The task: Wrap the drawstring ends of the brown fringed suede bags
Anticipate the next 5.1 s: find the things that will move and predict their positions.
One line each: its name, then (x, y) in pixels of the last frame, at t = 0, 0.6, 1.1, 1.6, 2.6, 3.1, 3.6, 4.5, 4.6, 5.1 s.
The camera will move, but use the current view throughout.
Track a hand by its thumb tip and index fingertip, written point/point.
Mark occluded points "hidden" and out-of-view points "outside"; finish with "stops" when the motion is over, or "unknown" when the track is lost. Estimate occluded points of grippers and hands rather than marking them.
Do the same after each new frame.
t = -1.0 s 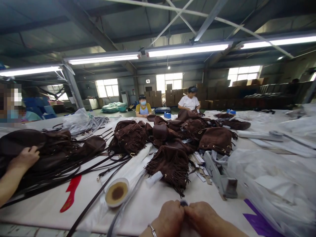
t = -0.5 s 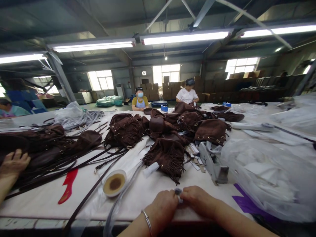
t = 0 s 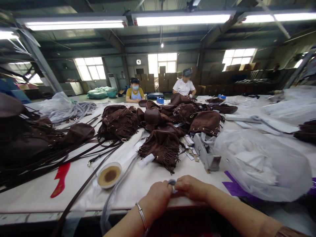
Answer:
left hand: (168, 195)/(171, 192) (166, 194)/(169, 194) (167, 203)/(171, 196) (168, 202)/(171, 190) (166, 188)/(175, 187) (171, 188)/(172, 190) (171, 194)/(174, 189) (171, 189)/(172, 190) (173, 191)/(174, 190) (171, 193)/(172, 193)
right hand: (179, 192)/(180, 195) (179, 193)/(178, 194) (179, 194)/(177, 197) (176, 193)/(174, 196) (187, 197)/(186, 202) (188, 191)/(179, 185) (184, 193)/(184, 195) (185, 191)/(182, 192) (183, 191)/(179, 189) (183, 194)/(179, 192)

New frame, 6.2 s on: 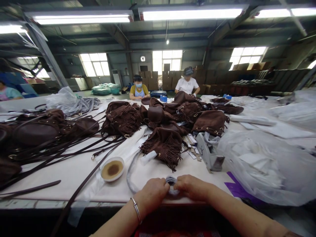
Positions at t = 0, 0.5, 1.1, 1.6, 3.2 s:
strap wrapped in white sleeve: (171, 185) (171, 185) (162, 186) (161, 179) (165, 177)
left hand: (164, 193)/(166, 192) (165, 197)/(168, 192) (159, 200)/(160, 190) (157, 190)/(158, 189) (158, 193)/(166, 184)
right hand: (183, 193)/(180, 195) (179, 193)/(178, 195) (172, 192)/(170, 195) (169, 192)/(164, 186) (169, 190)/(164, 186)

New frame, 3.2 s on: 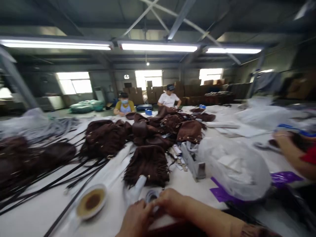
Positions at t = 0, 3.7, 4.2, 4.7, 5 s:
strap wrapped in white sleeve: (153, 198) hidden (153, 200) (148, 182) (148, 182)
cardboard strip: hidden hidden (179, 178) (173, 191) (161, 190)

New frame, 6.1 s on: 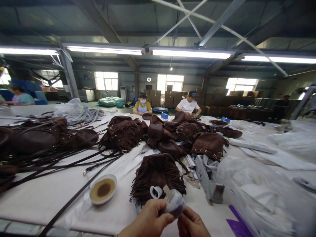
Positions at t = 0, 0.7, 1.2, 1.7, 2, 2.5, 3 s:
strap wrapped in white sleeve: (175, 203) (172, 202) (177, 211) (178, 227) (177, 230) stops
cardboard strip: (168, 194) (164, 197) (176, 210) (177, 224) hidden hidden hidden
left hand: (170, 220)/(170, 223) (169, 215)/(165, 219) (181, 228)/(176, 233) outside stops

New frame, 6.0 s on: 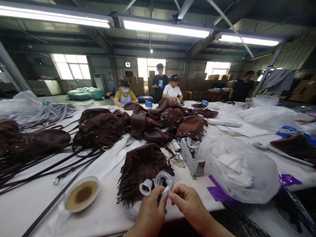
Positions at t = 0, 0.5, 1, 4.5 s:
strap wrapped in white sleeve: (164, 182) (161, 183) (159, 180) (128, 185)
cardboard strip: (166, 191) (164, 192) (160, 190) (126, 191)
left hand: (167, 193)/(168, 193) (163, 196)/(166, 195) (160, 191)/(163, 190) (154, 214)/(153, 195)
right hand: (170, 194)/(174, 202) (165, 189)/(173, 200) (163, 190)/(166, 195) (168, 203)/(165, 206)

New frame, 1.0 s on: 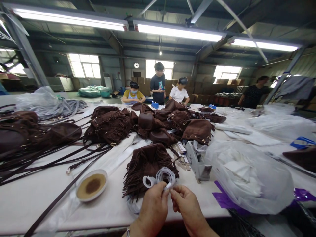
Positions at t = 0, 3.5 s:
strap wrapped in white sleeve: (166, 178) (137, 179)
cardboard strip: (167, 188) (135, 185)
left hand: (166, 190)/(169, 189) (161, 210)/(160, 192)
right hand: (170, 189)/(171, 194) (172, 203)/(169, 205)

